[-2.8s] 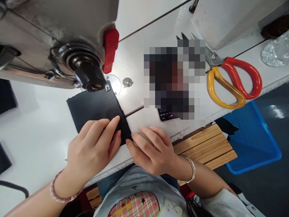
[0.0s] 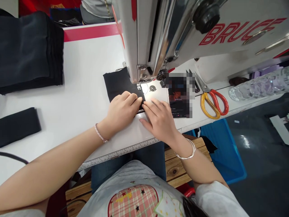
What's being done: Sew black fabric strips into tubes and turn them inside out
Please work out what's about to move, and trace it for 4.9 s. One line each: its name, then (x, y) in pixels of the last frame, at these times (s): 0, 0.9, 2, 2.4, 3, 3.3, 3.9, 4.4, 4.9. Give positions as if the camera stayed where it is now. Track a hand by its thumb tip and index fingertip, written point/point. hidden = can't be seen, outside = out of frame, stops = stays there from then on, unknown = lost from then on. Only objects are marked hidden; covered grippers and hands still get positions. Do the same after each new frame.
black fabric piece: (123, 89) (122, 91) (121, 87) (119, 84) (116, 79) (115, 76) stops
left hand: (138, 104)/(141, 102) (140, 111)/(144, 108) (138, 110)/(142, 106) (136, 106)/(141, 104) (135, 101)/(137, 105) (132, 97)/(135, 103) (130, 96)/(135, 101) (132, 97)/(134, 103) (129, 96)/(132, 99)
right hand: (141, 118)/(141, 106) (146, 115)/(144, 106) (143, 111)/(143, 102) (137, 109)/(143, 98) (135, 107)/(143, 98) (136, 107)/(142, 97) (135, 107)/(142, 97) (137, 107)/(143, 97) (138, 105)/(143, 97)

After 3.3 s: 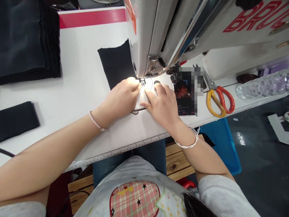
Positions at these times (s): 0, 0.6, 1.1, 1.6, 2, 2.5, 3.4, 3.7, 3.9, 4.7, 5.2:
black fabric piece: (118, 69) (118, 68) (118, 68) (117, 68) (106, 75) (96, 116) (113, 134) (113, 135) (113, 137) (130, 172) (120, 172)
left hand: (136, 92)/(139, 99) (134, 92)/(139, 97) (135, 92)/(138, 99) (133, 91)/(136, 95) (128, 94)/(132, 97) (132, 130)/(137, 120) (104, 130)/(97, 114) (102, 131)/(95, 116) (101, 132)/(93, 114) (115, 174)/(100, 137) (98, 175)/(88, 155)
right hand: (140, 103)/(146, 93) (139, 103)/(146, 92) (141, 103)/(147, 93) (142, 101)/(147, 93) (144, 101)/(147, 94) (151, 118)/(147, 111) (185, 150)/(182, 144) (202, 155)/(202, 153) unknown

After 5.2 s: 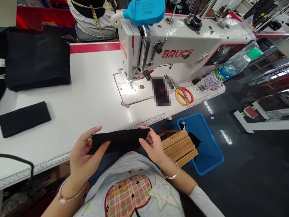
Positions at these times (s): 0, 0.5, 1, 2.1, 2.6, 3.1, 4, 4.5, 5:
black fabric piece: (121, 140) (123, 141) (124, 137) (130, 138) (124, 139) (125, 139) (127, 137) (124, 134) (125, 131)
left hand: (106, 140)/(98, 127) (111, 145)/(106, 133) (119, 140)/(108, 145) (117, 140)/(106, 147) (117, 140)/(105, 135) unknown
right hand: (141, 138)/(140, 127) (140, 140)/(142, 127) (134, 141)/(146, 139) (139, 134)/(152, 142) (129, 140)/(143, 135) (133, 139)/(141, 130) (132, 139)/(140, 131) (144, 129)/(146, 128) (143, 129)/(141, 125)

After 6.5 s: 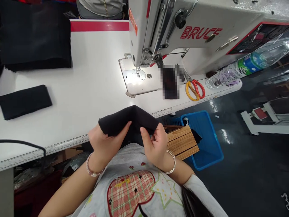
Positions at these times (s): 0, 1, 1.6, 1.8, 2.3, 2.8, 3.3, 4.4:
black fabric piece: (131, 119) (134, 116) (129, 106) (130, 107) (127, 109) (126, 111) (129, 108) (132, 109)
left hand: (130, 121)/(118, 133) (131, 123)/(127, 133) (133, 124)/(128, 103) (128, 124)/(127, 105) (124, 132)/(131, 127) (118, 128)/(123, 126) (120, 125)/(128, 124) (125, 124)/(131, 122)
right hand: (142, 130)/(143, 123) (136, 130)/(135, 119) (134, 126)/(127, 116) (137, 124)/(129, 118) (135, 126)/(127, 125) (136, 124)/(130, 127) (136, 124)/(130, 121) (136, 123)/(132, 119)

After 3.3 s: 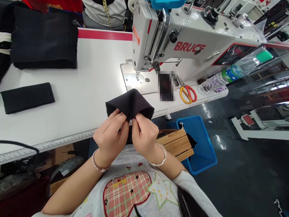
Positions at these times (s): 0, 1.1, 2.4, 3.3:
black fabric piece: (131, 105) (132, 106) (129, 106) (123, 105)
left hand: (122, 120)/(128, 119) (126, 119)/(131, 118) (128, 122)/(134, 119) (127, 116)/(125, 112)
right hand: (136, 118)/(130, 116) (135, 119)/(132, 115) (132, 121)/(127, 117) (121, 125)/(119, 121)

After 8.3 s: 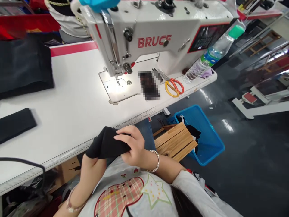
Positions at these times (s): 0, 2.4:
black fabric piece: (107, 144) (96, 185)
right hand: (122, 146)/(115, 138) (105, 174)/(112, 171)

